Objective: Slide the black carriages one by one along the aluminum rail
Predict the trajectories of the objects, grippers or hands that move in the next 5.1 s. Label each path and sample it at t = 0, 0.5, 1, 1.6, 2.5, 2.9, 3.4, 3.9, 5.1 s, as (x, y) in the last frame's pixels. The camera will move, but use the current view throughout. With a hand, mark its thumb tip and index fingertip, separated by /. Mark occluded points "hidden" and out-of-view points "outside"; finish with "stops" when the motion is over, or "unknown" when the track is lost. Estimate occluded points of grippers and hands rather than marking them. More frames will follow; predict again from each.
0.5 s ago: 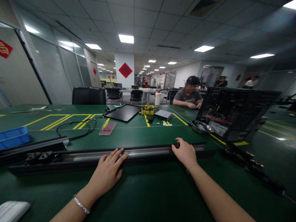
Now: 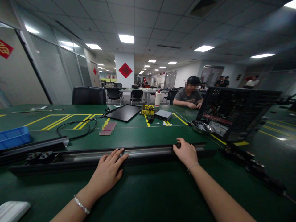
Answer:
black rail carriage: (179, 145) (179, 145) (180, 145) (182, 145) (184, 145) (184, 145) (185, 145) (187, 144) (192, 144)
right hand: (175, 145)/(177, 141) (175, 145)/(177, 144) (176, 145)/(178, 143) (178, 145)/(179, 140) (181, 145)/(182, 138) (181, 145)/(182, 139) (182, 145)/(183, 140) (185, 145)/(186, 138) (188, 145)/(189, 139)

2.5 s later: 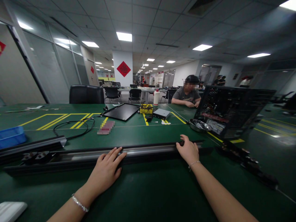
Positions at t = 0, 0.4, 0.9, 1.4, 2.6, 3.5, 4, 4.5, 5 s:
black rail carriage: (182, 143) (182, 143) (183, 143) (185, 142) (189, 142) (220, 146) hidden hidden hidden
right hand: (179, 143)/(180, 136) (179, 143)/(180, 137) (180, 143)/(181, 138) (183, 143)/(184, 136) (186, 143)/(187, 137) (208, 141)/(221, 140) (200, 140)/(199, 143) (203, 144)/(200, 146) (204, 143)/(201, 146)

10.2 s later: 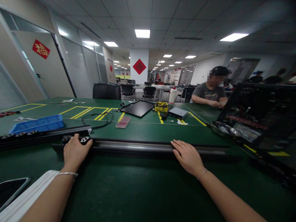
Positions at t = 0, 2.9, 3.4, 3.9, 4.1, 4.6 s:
left hand: (91, 139)/(78, 135) (88, 146)/(89, 139) (92, 146)/(91, 140) unknown

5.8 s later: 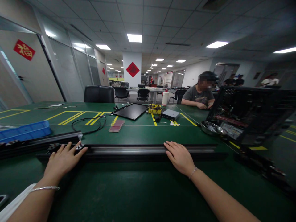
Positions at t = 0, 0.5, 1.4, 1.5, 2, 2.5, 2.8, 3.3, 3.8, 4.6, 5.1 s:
black rail carriage: (80, 147) (81, 147) (82, 147) (82, 147) (82, 147) (82, 147) (83, 147) (84, 148) (88, 149) (89, 148) (91, 148)
left hand: (77, 157)/(83, 145) (79, 157)/(83, 146) (80, 157)/(83, 145) (80, 157)/(83, 146) (82, 156)/(83, 145) (83, 155)/(83, 145) (83, 154)/(83, 145) (81, 153)/(86, 145) (89, 151)/(87, 144) (90, 151)/(89, 142) (93, 152)/(91, 143)
right hand: (167, 151)/(164, 144) (167, 151)/(164, 144) (167, 151)/(164, 144) (167, 151)/(164, 144) (167, 151)/(164, 144) (167, 151)/(164, 144) (167, 151)/(164, 144) (168, 151)/(164, 144) (168, 151)/(164, 144) (171, 151)/(169, 154) (171, 151)/(172, 157)

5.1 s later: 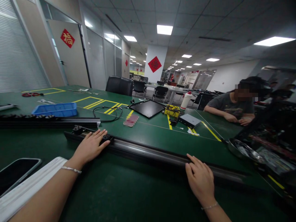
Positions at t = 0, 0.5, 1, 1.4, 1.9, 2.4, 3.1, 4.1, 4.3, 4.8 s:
black rail carriage: (106, 138) (107, 139) (109, 138) (112, 139) (113, 140) (121, 142) (122, 143) (123, 143) stops
left hand: (107, 142)/(106, 132) (109, 141)/(108, 133) (111, 142)/(108, 134) (111, 143)/(109, 136) (112, 144)/(110, 136) (119, 148)/(121, 139) (121, 149)/(121, 139) (121, 151)/(121, 141) (122, 152)/(122, 141) (123, 153)/(122, 140)
right hand: (186, 165)/(185, 172) (187, 165)/(184, 165) (159, 170)/(157, 155) (223, 175)/(224, 170) (176, 168)/(175, 157) (177, 168)/(174, 160) (175, 168)/(174, 163) (176, 169)/(175, 166) (176, 169)/(175, 166) (177, 172)/(178, 156)

